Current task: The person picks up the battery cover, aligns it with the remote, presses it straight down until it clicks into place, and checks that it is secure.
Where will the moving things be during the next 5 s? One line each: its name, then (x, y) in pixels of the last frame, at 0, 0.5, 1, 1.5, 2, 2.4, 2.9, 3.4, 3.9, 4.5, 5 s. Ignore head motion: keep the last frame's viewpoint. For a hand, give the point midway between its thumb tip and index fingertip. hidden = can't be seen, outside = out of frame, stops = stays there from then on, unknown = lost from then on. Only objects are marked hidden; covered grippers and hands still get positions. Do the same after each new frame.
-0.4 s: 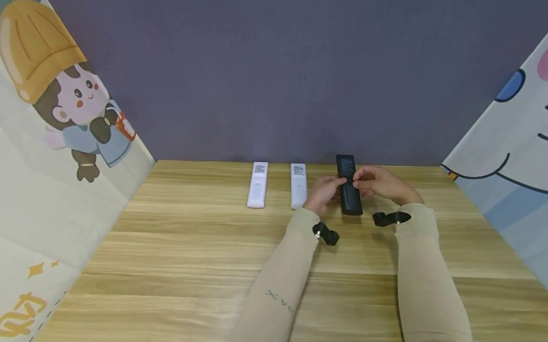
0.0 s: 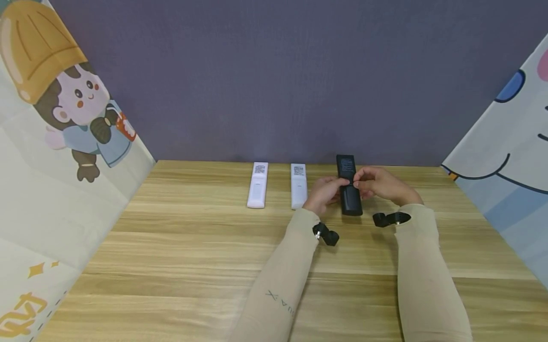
left hand: (353, 181) (353, 183) (352, 183) (350, 183) (349, 183) (349, 182) (346, 180) (347, 184) (347, 188) stops

